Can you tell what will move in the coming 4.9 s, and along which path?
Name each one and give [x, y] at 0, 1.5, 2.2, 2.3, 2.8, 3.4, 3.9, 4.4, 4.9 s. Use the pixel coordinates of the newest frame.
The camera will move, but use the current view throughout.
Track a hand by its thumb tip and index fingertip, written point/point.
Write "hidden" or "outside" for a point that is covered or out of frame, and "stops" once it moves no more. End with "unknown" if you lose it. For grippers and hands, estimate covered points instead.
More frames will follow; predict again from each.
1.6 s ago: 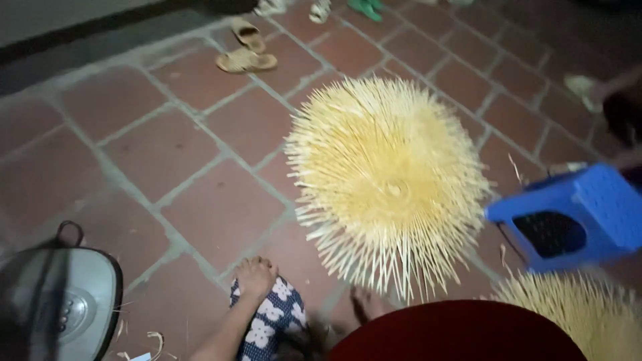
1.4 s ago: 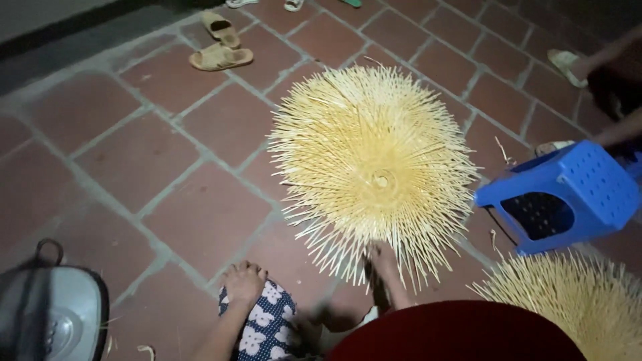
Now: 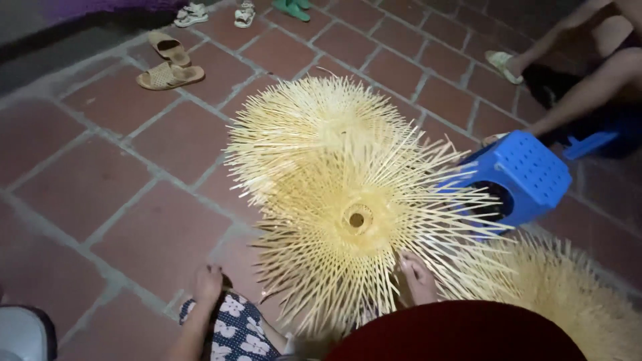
woven bamboo disc with long loose strips and a center hole: [356, 219] [315, 337] [314, 338] [314, 335] [314, 334] [314, 339] [313, 343] [311, 342] [315, 347]
left hand: [223, 265]/[222, 264] [341, 266]/[324, 271] [347, 287]/[337, 263] [346, 286]/[336, 273] [334, 292]/[330, 286] [340, 294]/[337, 292] [338, 288]/[339, 287] [332, 279]/[326, 282] [342, 291]/[342, 289]
right hand: [404, 262]/[398, 262] [424, 331]/[420, 325] [368, 289]/[368, 279] [367, 287]/[368, 277] [356, 278]/[360, 273] [349, 276]/[354, 274] [345, 270]/[352, 259] [357, 289]/[357, 287] [354, 266]/[358, 260]

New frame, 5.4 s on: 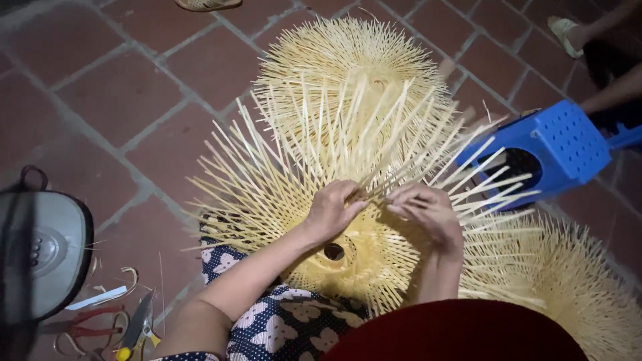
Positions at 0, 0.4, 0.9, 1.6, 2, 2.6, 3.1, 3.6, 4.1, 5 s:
woven bamboo disc with long loose strips and a center hole: [337, 242] [341, 245] [342, 250] [344, 246] [343, 248] [348, 249] stops
left hand: [365, 204]/[358, 200] [366, 195]/[356, 165] [369, 209]/[361, 197] [385, 214]/[376, 199] [379, 214]/[371, 205] [376, 212]/[376, 211] [370, 206]/[375, 205] [376, 215]/[373, 213] [376, 212]/[371, 210] [373, 210]/[370, 207]
right hand: [398, 202]/[397, 195] [395, 186]/[409, 170] [401, 185]/[409, 167] [397, 188]/[399, 179] [411, 206]/[409, 199] [399, 187]/[404, 181] [385, 192]/[390, 192] [399, 184]/[402, 177] [386, 191]/[390, 189] [398, 188]/[400, 184]

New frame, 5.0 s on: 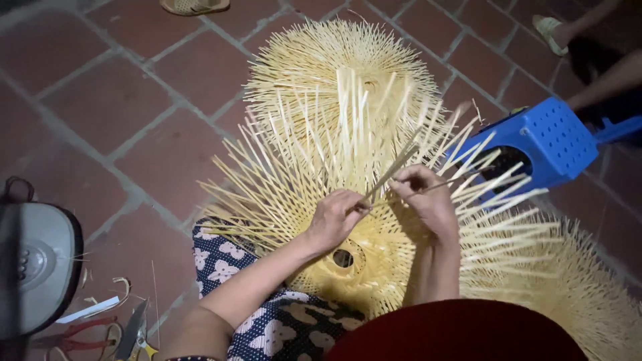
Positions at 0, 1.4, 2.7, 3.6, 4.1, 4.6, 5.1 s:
woven bamboo disc with long loose strips and a center hole: [345, 249] [348, 231] [336, 248] [334, 242] [336, 245] [336, 244] [339, 249]
left hand: [369, 209]/[366, 206] [368, 183]/[358, 183] [373, 214]/[368, 208] [368, 211]/[363, 198] [368, 207]/[365, 205] [369, 209]/[362, 205] [371, 210]/[371, 213]
right hand: [393, 186]/[395, 183] [422, 195]/[416, 188] [382, 193]/[387, 182] [390, 195]/[391, 185] [383, 198]/[384, 184] [391, 195]/[393, 183] [387, 186]/[393, 183]

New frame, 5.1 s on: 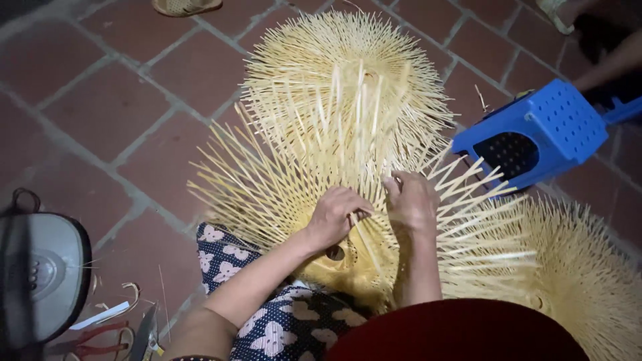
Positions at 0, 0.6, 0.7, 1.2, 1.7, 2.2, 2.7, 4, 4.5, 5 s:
left hand: [369, 205]/[369, 208] [366, 204]/[359, 199] [367, 207]/[360, 199] [368, 206]/[367, 206] [366, 202]/[361, 200] [362, 199]/[348, 177] [367, 212]/[362, 196] [368, 206]/[369, 205] [366, 204]/[361, 202] [368, 211]/[365, 213]
right hand: [385, 181]/[391, 177] [384, 195]/[386, 188] [389, 200]/[389, 192] [388, 186]/[388, 181] [385, 192]/[388, 188] [390, 183]/[401, 169] [388, 185]/[390, 182] [384, 189]/[388, 187] [383, 195]/[386, 190] [389, 187]/[387, 185]

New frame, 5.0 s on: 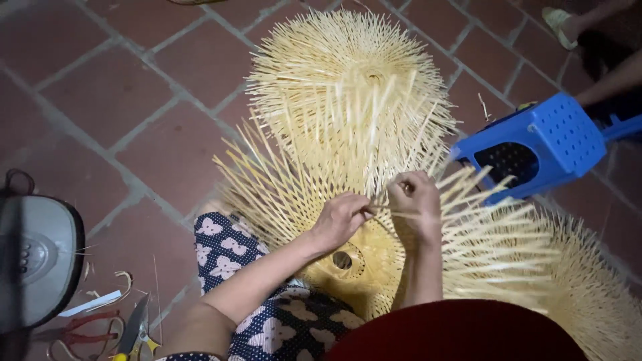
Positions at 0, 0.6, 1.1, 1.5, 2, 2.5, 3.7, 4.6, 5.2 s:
woven bamboo disc with long loose strips and a center hole: [345, 251] [343, 247] [347, 243] [355, 232] [344, 250] stops
left hand: [372, 211]/[369, 212] [369, 206]/[364, 202] [366, 192]/[358, 175] [386, 188]/[379, 173] [383, 206]/[375, 203] [383, 202]/[383, 203] [378, 204]/[382, 202] [377, 197]/[373, 199] [377, 203]/[385, 205]
right hand: [395, 188]/[393, 186] [389, 193]/[390, 191] [400, 181]/[395, 187] [433, 177]/[433, 175] [405, 177]/[412, 175] [388, 188]/[395, 175] [399, 184]/[406, 183] [406, 172]/[411, 155] [379, 182]/[387, 176]

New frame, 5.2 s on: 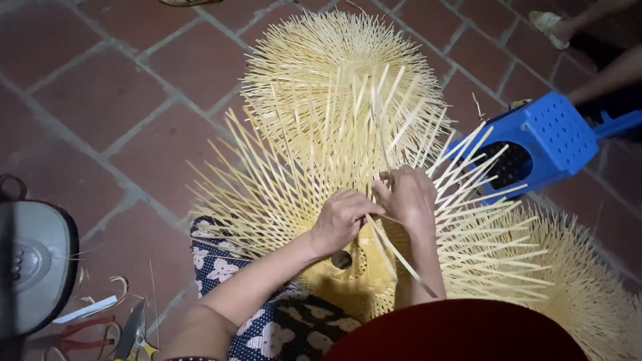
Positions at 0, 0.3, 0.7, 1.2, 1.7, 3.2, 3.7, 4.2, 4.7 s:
woven bamboo disc with long loose strips and a center hole: [344, 252] [345, 252] [345, 250] [345, 250] [345, 257] [355, 149] [387, 122] [362, 136] [321, 237]
left hand: [373, 207]/[381, 209] [376, 210]/[380, 210] [373, 208]/[372, 203] [367, 197]/[359, 186] [378, 216]/[371, 197] [319, 107]/[311, 111] [354, 37]/[344, 26] [368, 81]/[382, 83] [362, 200]/[365, 196]
right hand: [375, 187]/[383, 181] [378, 183]/[389, 185] [396, 186]/[392, 175] [402, 180]/[406, 171] [396, 184]/[396, 172] unknown

